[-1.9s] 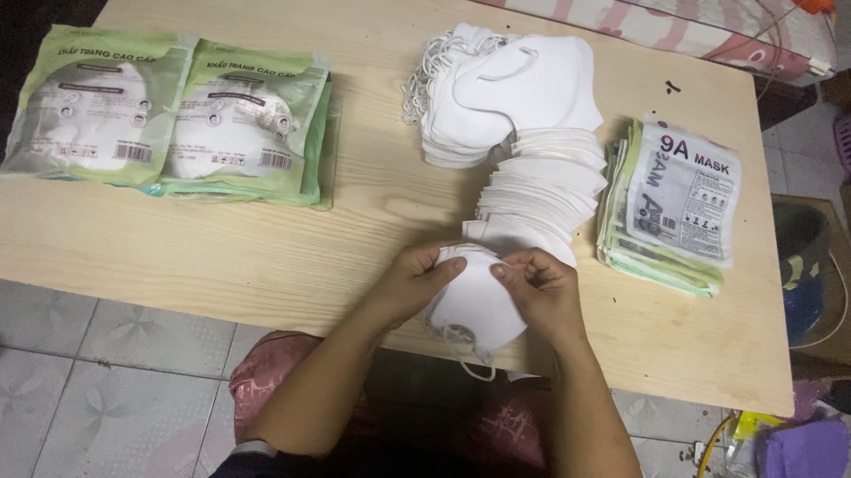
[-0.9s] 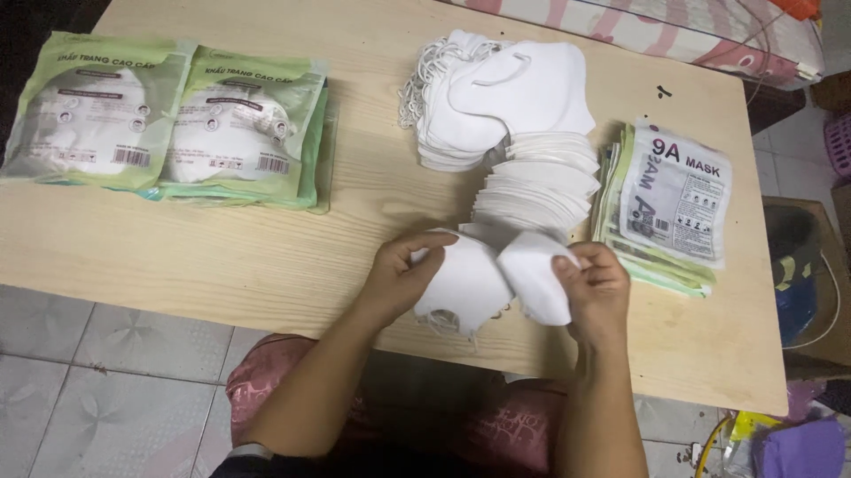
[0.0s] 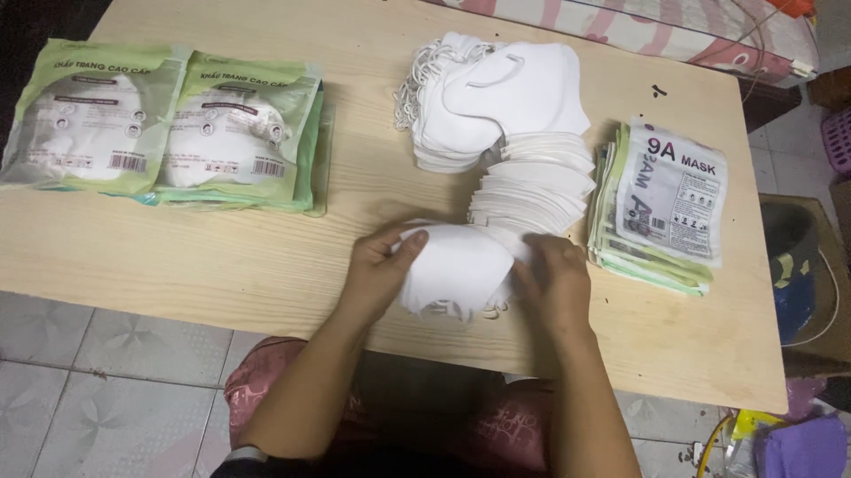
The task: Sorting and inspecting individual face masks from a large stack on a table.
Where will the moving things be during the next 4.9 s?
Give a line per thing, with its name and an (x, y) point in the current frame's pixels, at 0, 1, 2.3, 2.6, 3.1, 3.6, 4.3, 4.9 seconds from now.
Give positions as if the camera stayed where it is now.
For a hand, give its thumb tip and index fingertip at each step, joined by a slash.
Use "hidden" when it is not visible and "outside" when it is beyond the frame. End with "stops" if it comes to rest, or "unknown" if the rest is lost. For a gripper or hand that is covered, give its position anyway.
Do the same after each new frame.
small stack of white face masks: (449, 270) (443, 276) (426, 239) (436, 273) (460, 282) (440, 253) (451, 270) (461, 293)
white face mask: (512, 255) (500, 284) hidden hidden hidden hidden hidden hidden
white face mask: hidden hidden (546, 246) (493, 280) hidden hidden hidden hidden
white face mask: hidden hidden hidden hidden hidden (522, 262) (564, 250) (484, 289)
left hand: (420, 231)/(428, 224) (431, 237)/(446, 243) (390, 208)/(400, 206) (424, 240)/(435, 243) (435, 251)/(444, 250) (405, 224)/(412, 222) (424, 243)/(430, 241) (447, 255)/(456, 251)
right hand: (517, 262)/(527, 237) (519, 268)/(528, 262) (592, 240)/(603, 242) (522, 261)/(529, 260) (517, 253)/(521, 249) (543, 262)/(564, 241) (608, 243)/(622, 247) (503, 273)/(512, 267)

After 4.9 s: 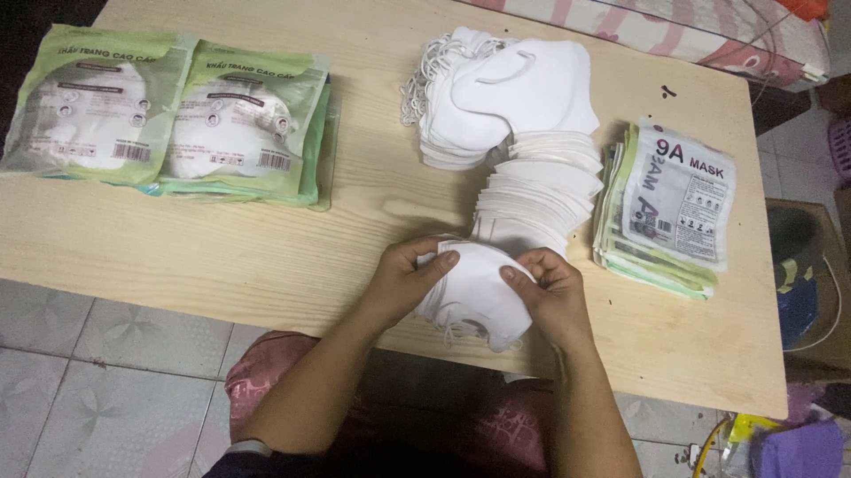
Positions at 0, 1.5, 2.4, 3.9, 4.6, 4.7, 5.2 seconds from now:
small stack of white face masks: (465, 292) (472, 286) (458, 288) (487, 292) (509, 280) stops
white face mask: hidden (523, 250) (529, 283) hidden hidden hidden hidden
left hand: (453, 253)/(462, 250) (448, 248)/(455, 242) (452, 248)/(459, 245) (460, 271)/(473, 251) (494, 225)/(503, 226) (496, 239)/(502, 244) (496, 240)/(487, 262)
right hand: (508, 273)/(517, 267) (534, 248)/(549, 244) (549, 256)/(558, 254) (580, 240)/(595, 242) (553, 261)/(562, 251) (545, 263)/(554, 253) (546, 260)/(553, 260)

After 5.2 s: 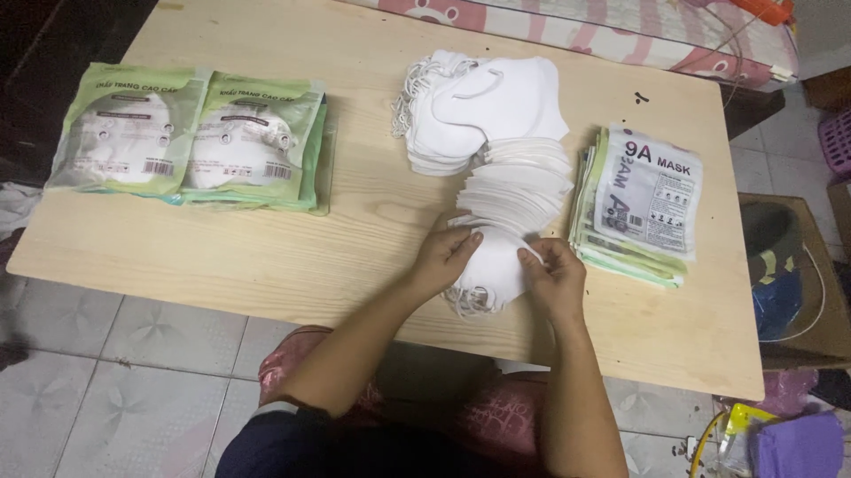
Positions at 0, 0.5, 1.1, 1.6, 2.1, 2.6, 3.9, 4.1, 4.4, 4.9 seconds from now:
small stack of white face masks: (489, 268) (481, 270) (414, 216) (406, 218) (432, 255) (433, 259) (441, 271) (436, 267) (431, 261) (440, 273)
white face mask: hidden hidden hidden hidden (487, 226) (519, 253) hidden hidden hidden hidden
white face mask: hidden hidden hidden hidden hidden hidden (484, 236) (492, 235) (521, 234) (460, 273)
left hand: (474, 231)/(468, 251) (448, 234)/(461, 247) (375, 190)/(388, 187) (366, 191)/(380, 186) (408, 225)/(420, 219) (418, 239)/(427, 241) (427, 250)/(433, 256) (421, 244)/(428, 246) (415, 240)/(423, 239) (424, 239)/(435, 238)
right hand: (524, 249)/(530, 249) (520, 258)/(527, 253) (461, 277)/(482, 228) (464, 242)/(483, 197) (486, 239)/(505, 213) (547, 238)/(556, 233) (496, 236)/(508, 219) (503, 227)/(517, 228) (560, 228)/(574, 225) (485, 257)/(491, 246)

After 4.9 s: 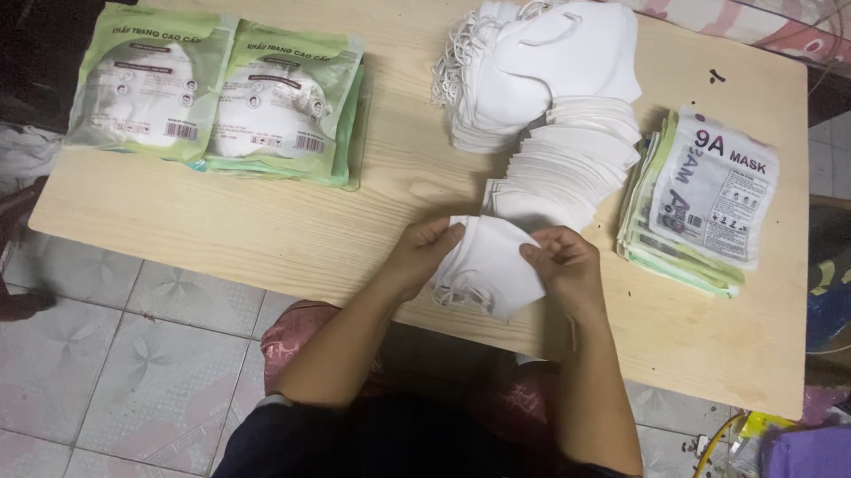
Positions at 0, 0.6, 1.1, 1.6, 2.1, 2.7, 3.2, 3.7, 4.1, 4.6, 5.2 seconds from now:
small stack of white face masks: (476, 264) (459, 257) (482, 268) (480, 261) (470, 253) (478, 263) (459, 257) (479, 264) (481, 258) (476, 256) (470, 255)
white face mask: hidden (519, 249) (494, 269) hidden hidden hidden hidden hidden hidden hidden hidden
white face mask: hidden hidden hidden (525, 218) (568, 231) (497, 265) hidden hidden hidden hidden hidden
white face mask: hidden hidden hidden hidden hidden hidden hidden hidden (526, 215) (544, 225) (547, 263)
right hand: (526, 250)/(534, 239) (553, 233)/(560, 229) (517, 249)/(522, 241) (533, 233)/(560, 205) (610, 225)/(624, 224) (522, 250)/(526, 241) (556, 237)/(558, 234) (520, 237)/(521, 237) (535, 228)/(560, 210) (572, 223)/(576, 213) (572, 245)/(575, 239)

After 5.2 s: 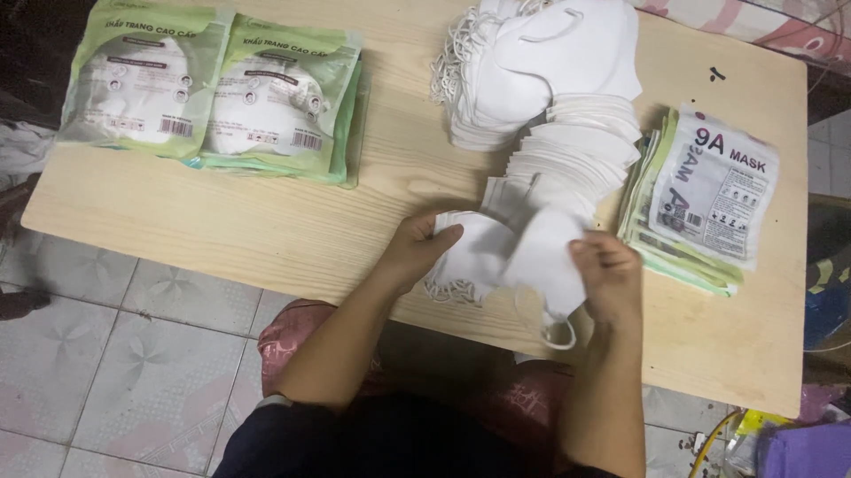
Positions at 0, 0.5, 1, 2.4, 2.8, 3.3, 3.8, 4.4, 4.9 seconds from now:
small stack of white face masks: (469, 254) (480, 264) (480, 262) (482, 263) (476, 262) (479, 265) (445, 283) (455, 313) (466, 302)
white face mask: hidden hidden hidden (539, 216) (579, 202) (497, 264) hidden hidden hidden
left hand: (461, 226)/(467, 221) (466, 236)/(471, 234) (465, 231)/(470, 227) (468, 236)/(470, 231) (463, 232)/(465, 227) (467, 235)/(469, 229) (427, 244)/(421, 216) (413, 255)/(445, 254) (421, 261)/(444, 259)
right hand: (572, 244)/(575, 238) (521, 240)/(519, 236) (563, 220)/(578, 217) (555, 222)/(586, 201) (604, 219)/(617, 220) (520, 252)/(526, 245) (477, 311)/(485, 273) (448, 303)/(461, 272) (468, 302)/(478, 282)

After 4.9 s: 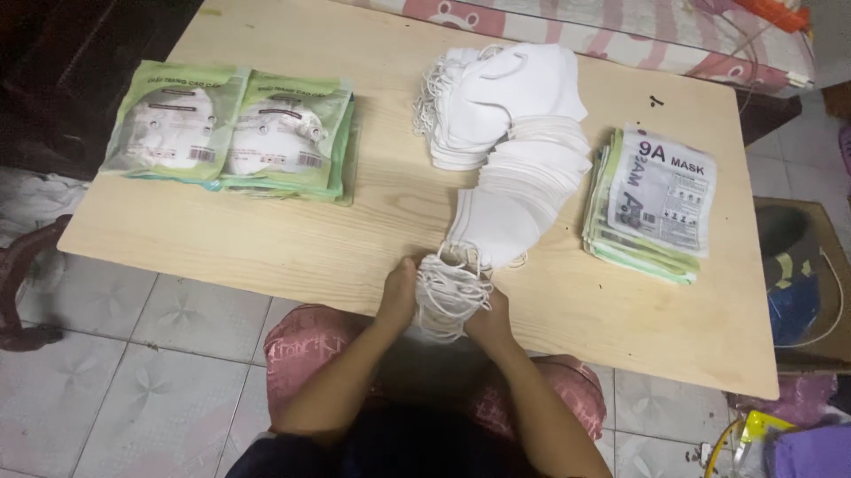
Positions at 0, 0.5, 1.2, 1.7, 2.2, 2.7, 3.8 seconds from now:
small stack of white face masks: (449, 293) (461, 263) (457, 257) (443, 250) (435, 262) stops
left hand: (408, 258)/(429, 260) (401, 215)/(437, 235) (450, 258)/(457, 242) (416, 200)/(429, 213) (417, 202)/(437, 221) stops
right hand: (451, 293)/(459, 274) (469, 263)/(478, 248) (473, 266)/(469, 237) (444, 258)/(454, 243) (456, 264)/(454, 250) (455, 263)/(466, 231) (446, 274)/(453, 255)

